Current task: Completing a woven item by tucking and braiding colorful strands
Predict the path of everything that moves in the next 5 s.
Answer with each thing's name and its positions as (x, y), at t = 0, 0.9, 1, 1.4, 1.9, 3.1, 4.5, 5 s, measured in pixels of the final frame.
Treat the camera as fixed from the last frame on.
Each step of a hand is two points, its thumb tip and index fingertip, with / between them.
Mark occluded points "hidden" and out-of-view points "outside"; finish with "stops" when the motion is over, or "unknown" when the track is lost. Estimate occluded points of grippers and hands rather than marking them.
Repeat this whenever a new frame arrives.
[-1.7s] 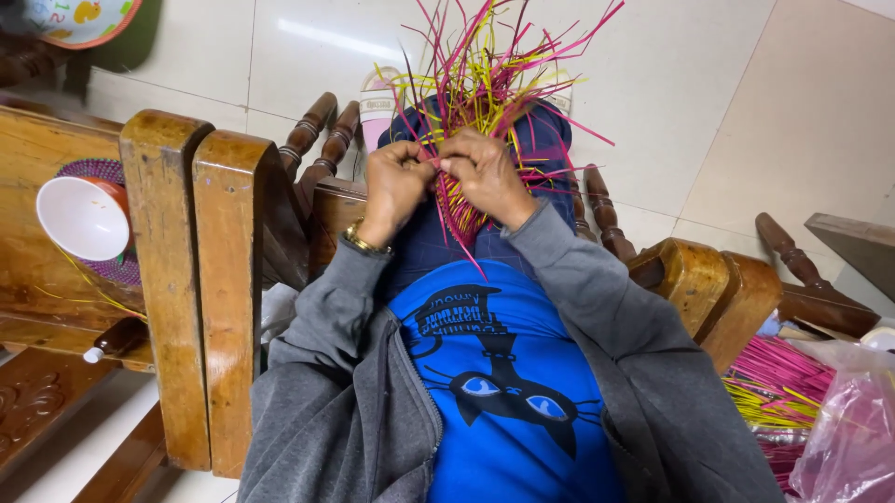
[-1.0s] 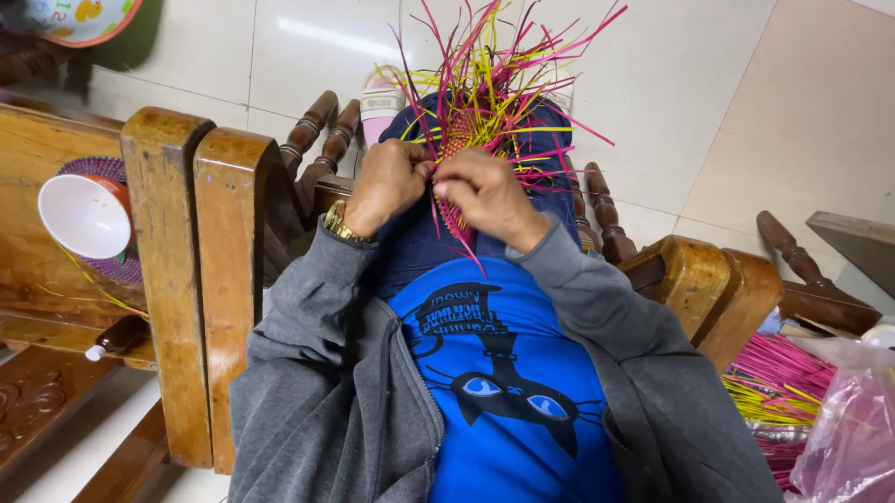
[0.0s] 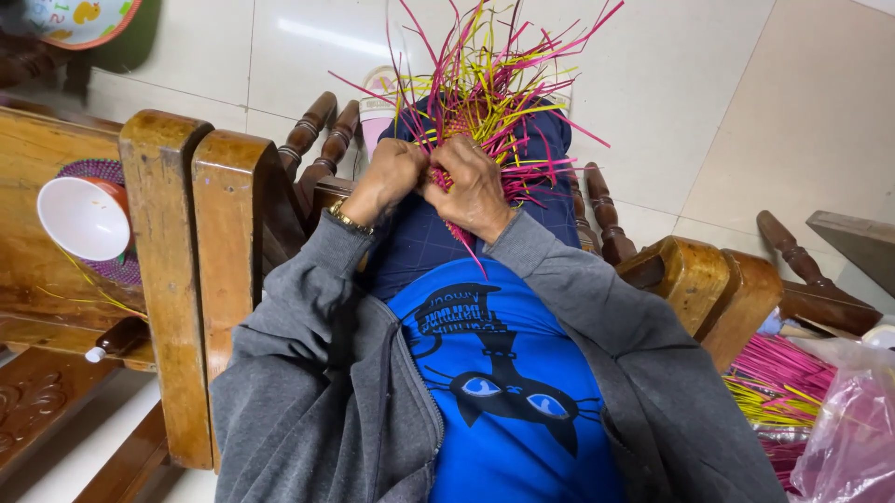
left hand: (424, 155)/(429, 169) (434, 162)/(441, 161) (436, 161)/(443, 160) (434, 163)/(443, 162) (435, 163)/(442, 166) (435, 160)/(441, 159) (444, 163)/(450, 157) (442, 151)/(443, 164)
right hand: (426, 178)/(432, 166) (443, 155)/(439, 155) (437, 155)/(436, 154) (432, 157)/(436, 154) (453, 183)/(449, 158) (441, 167)/(436, 165) (447, 165)/(437, 152) (407, 204)/(400, 202)

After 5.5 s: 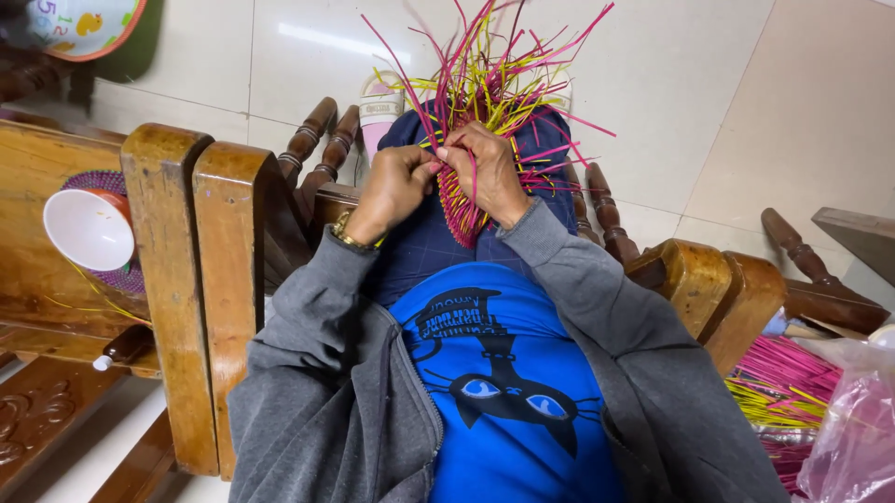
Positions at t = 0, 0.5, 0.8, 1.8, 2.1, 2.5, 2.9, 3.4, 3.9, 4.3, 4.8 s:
right hand: (439, 147)/(446, 150) (438, 165)/(440, 161) (434, 167)/(435, 159) (444, 149)/(444, 148) (434, 155)/(435, 153) (439, 170)/(437, 148) (449, 158)/(440, 159) (444, 157)/(439, 152) (447, 149)/(438, 150) (455, 164)/(444, 168) (452, 160)/(444, 161)

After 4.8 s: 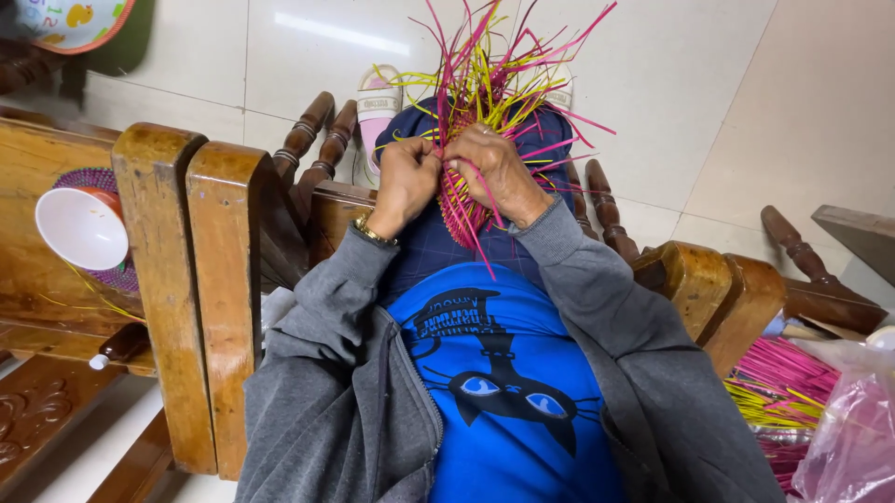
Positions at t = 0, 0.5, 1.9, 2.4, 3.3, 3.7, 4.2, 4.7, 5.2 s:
pink and yellow woven piece with loose strands: (471, 136) (472, 133) (426, 167) (435, 159) (457, 165) (457, 166) (454, 159) (462, 161) (463, 157)
left hand: (434, 153)/(442, 156) (438, 157)/(443, 150) (371, 198)/(378, 206) (398, 199)/(403, 200) (425, 201)/(431, 201) (428, 197)/(431, 200) (433, 195)/(434, 205) (435, 193)/(435, 200) (438, 194)/(437, 183)
right hand: (449, 158)/(441, 159) (451, 148)/(449, 149) (524, 169)/(532, 166) (545, 152)/(554, 153) (447, 198)/(451, 170) (440, 161)/(477, 136) (412, 123)/(458, 73) unknown

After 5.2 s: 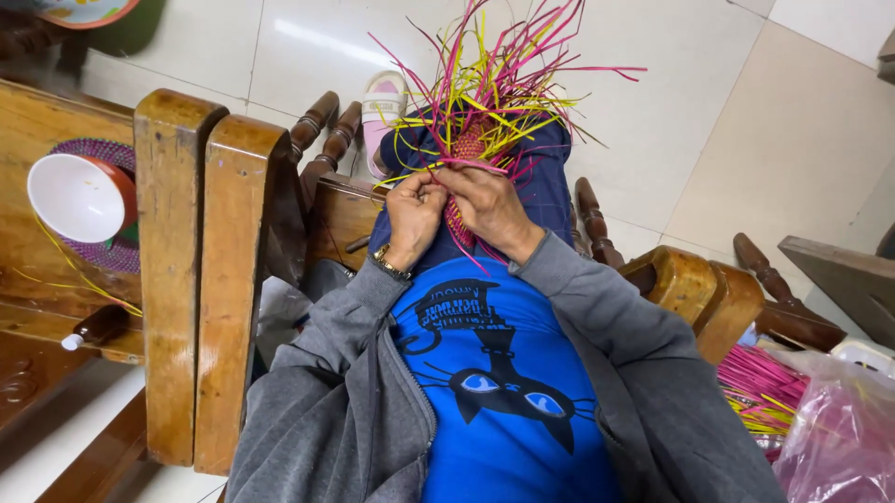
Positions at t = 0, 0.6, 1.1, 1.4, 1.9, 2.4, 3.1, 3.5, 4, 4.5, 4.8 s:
left hand: (444, 189)/(444, 179) (445, 191)/(444, 180) (439, 181)/(438, 184) (440, 188)/(443, 192) (439, 187)/(442, 187) (425, 176)/(426, 187) (441, 188)/(446, 188) (442, 188)/(451, 190) (446, 181)/(451, 174) (438, 190)/(445, 184) (439, 184)/(447, 185)
right hand: (451, 188)/(437, 177) (449, 183)/(446, 177) (417, 224)/(417, 230) (422, 236)/(412, 228) (448, 168)/(447, 169) (435, 186)/(436, 183) (448, 177)/(446, 176) (457, 176)/(455, 183) (450, 192)/(443, 179) (442, 195)/(439, 194) (448, 203)/(443, 195)

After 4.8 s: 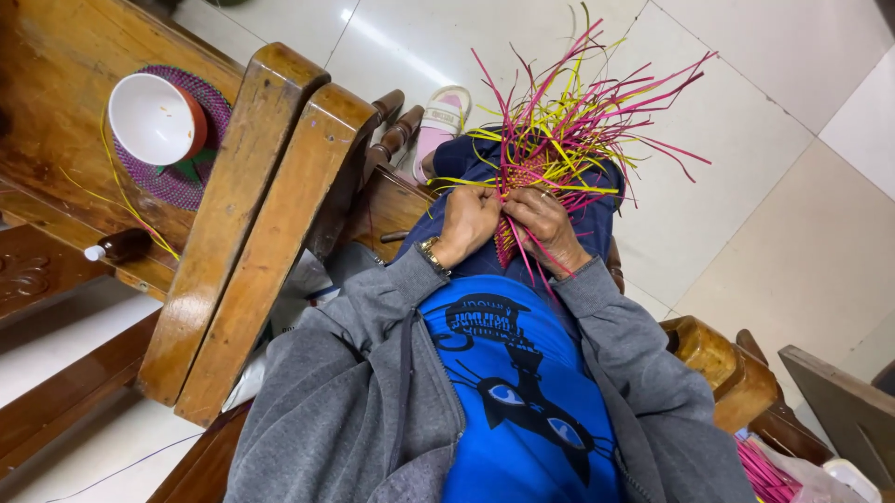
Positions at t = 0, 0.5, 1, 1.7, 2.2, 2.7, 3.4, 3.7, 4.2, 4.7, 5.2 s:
left hand: (493, 199)/(500, 201) (503, 200)/(502, 201) (503, 199)/(511, 195) (502, 194)/(502, 189) (499, 195)/(505, 191) (502, 200)/(509, 190) (499, 195)/(502, 187) (502, 198)/(505, 188) (503, 198)/(510, 186) (501, 192)/(506, 186) (495, 194)/(497, 200)
right hand: (506, 217)/(501, 209) (508, 182)/(510, 182) (509, 193)/(507, 192) (520, 170)/(520, 171) (509, 197)/(510, 191) (510, 199)/(507, 198) (513, 226)/(503, 226) (509, 207)/(500, 185) (511, 197)/(506, 187) (514, 196)/(512, 193) (459, 247)/(451, 242)

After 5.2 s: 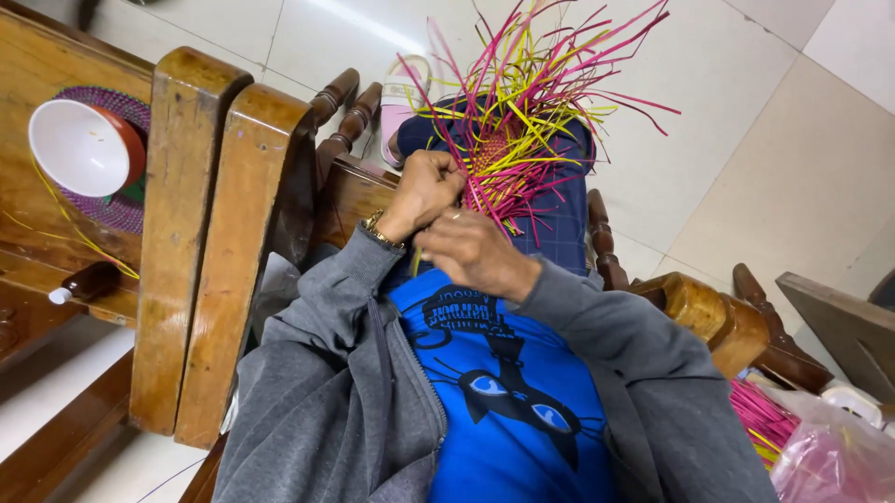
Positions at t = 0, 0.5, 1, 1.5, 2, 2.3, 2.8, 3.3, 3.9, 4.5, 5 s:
right hand: (424, 243)/(415, 240) (464, 171)/(464, 167) (461, 189)/(466, 186) (488, 160)/(498, 166) (468, 172)/(470, 165) (490, 172)/(485, 170) (472, 183)/(470, 164) (479, 181)/(475, 185) (475, 171)/(472, 164) (482, 200)/(484, 197) (490, 184)/(490, 187)

